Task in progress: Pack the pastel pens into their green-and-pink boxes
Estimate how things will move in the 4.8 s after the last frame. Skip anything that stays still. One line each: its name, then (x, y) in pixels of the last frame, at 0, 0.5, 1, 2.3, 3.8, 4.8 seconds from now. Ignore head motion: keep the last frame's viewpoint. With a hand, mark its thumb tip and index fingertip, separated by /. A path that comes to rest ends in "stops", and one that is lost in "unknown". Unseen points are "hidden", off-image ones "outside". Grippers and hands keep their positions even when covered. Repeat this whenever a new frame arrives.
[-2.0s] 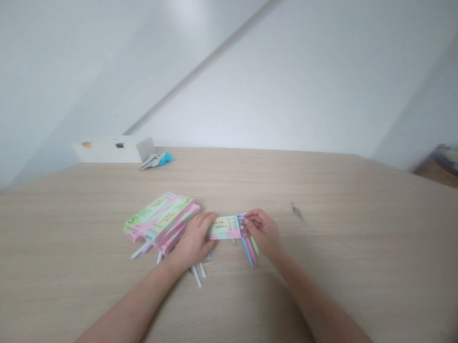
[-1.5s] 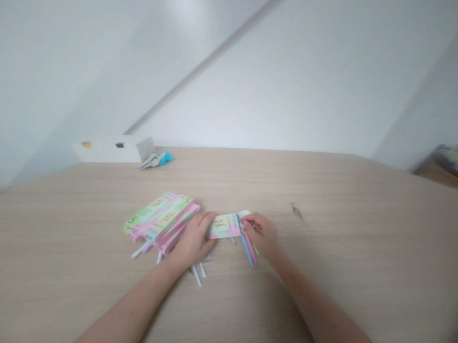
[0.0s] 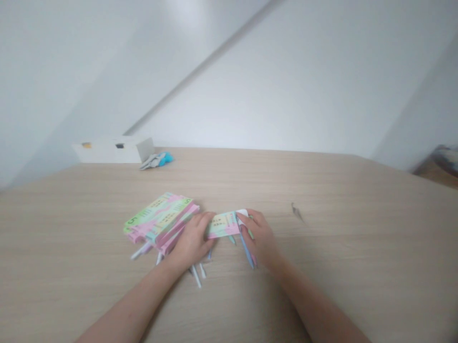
right hand: (245, 226)/(236, 215) (245, 226)/(244, 208) (244, 224)/(236, 218) (244, 225)/(239, 217) unknown

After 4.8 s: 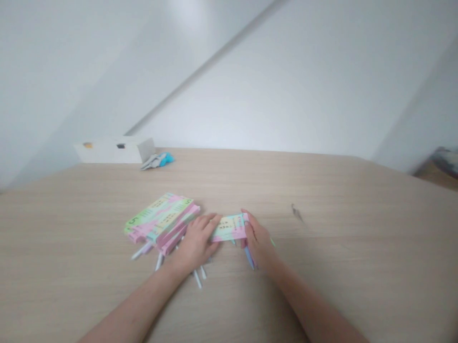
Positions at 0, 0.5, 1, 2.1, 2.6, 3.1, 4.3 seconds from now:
left hand: (215, 240)/(222, 217) (216, 240)/(222, 218) (217, 241)/(223, 218) (222, 244)/(225, 221) (229, 248)/(229, 222) stops
right hand: (247, 223)/(241, 212) (247, 222)/(240, 214) (245, 222)/(238, 215) (244, 224)/(236, 215) (239, 229)/(231, 220) stops

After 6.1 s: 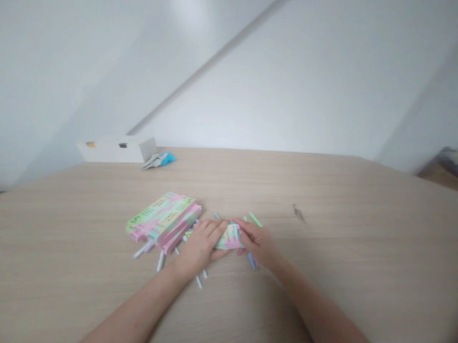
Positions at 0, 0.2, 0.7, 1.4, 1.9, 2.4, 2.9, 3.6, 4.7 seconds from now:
right hand: (239, 233)/(230, 221) (240, 231)/(233, 220) (238, 235)/(241, 230) (236, 236)/(239, 229) (238, 230)/(237, 227) (236, 236)/(236, 228) (239, 235)/(239, 230) (239, 229)/(235, 230) (231, 235)/(226, 230)

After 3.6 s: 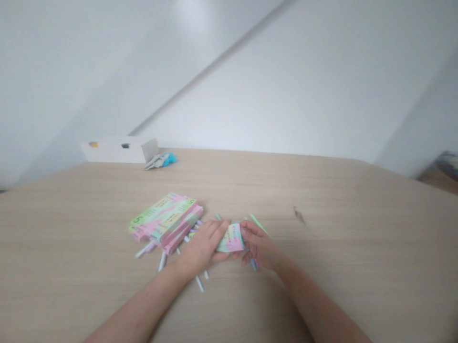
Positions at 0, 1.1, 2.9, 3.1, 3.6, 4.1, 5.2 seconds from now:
left hand: (231, 253)/(231, 223) (228, 247)/(228, 218) (223, 232)/(225, 219) (221, 229)/(222, 211) (220, 227)/(221, 215) (219, 225)/(220, 212) (215, 219)/(211, 203)
right hand: (240, 230)/(237, 231) (233, 237)/(227, 231) (231, 239)/(227, 234) (227, 245)/(228, 237) (225, 249)/(230, 248) (226, 249)/(232, 249) (223, 256)/(222, 246)

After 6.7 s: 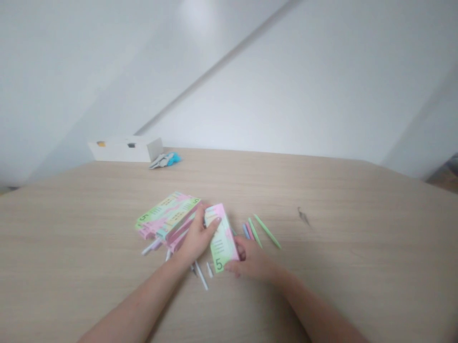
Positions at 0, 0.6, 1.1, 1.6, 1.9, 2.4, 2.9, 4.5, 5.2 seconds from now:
green-and-pink pen box: (221, 238) (222, 241) (221, 241) (221, 241) (221, 241) (224, 233) (226, 232) (206, 240) (202, 238)
left hand: (220, 218)/(215, 209) (225, 225)/(217, 210) (225, 224)/(218, 212) (221, 221)/(217, 211) (221, 221)/(216, 210) (227, 228)/(213, 204) (229, 229)/(219, 207) (196, 206)/(202, 194) unknown
right hand: (225, 269)/(225, 251) (226, 262)/(226, 252) (226, 263)/(226, 252) (225, 262)/(226, 253) (225, 259)/(225, 255) (226, 249)/(226, 246) (231, 243)/(230, 245) (206, 242)/(210, 240) (204, 252)/(208, 234)

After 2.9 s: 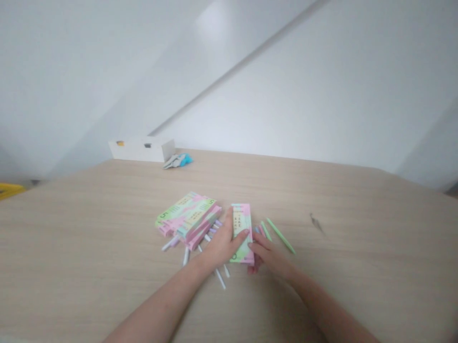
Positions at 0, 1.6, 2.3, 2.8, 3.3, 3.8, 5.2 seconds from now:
green-and-pink pen box: (242, 233) (221, 241) (217, 239) (215, 239) (216, 236) (220, 234) (220, 234)
pastel teal pen: hidden (242, 237) (242, 237) (242, 237) (242, 237) (242, 237) (246, 225)
left hand: (246, 231)/(235, 209) (215, 207)/(221, 196) unknown
right hand: (248, 245)/(245, 247) (223, 242)/(225, 241) (221, 251)/(223, 235) (217, 255)/(218, 234) (221, 252)/(219, 234) (225, 249)/(223, 230) (241, 237)/(236, 230)

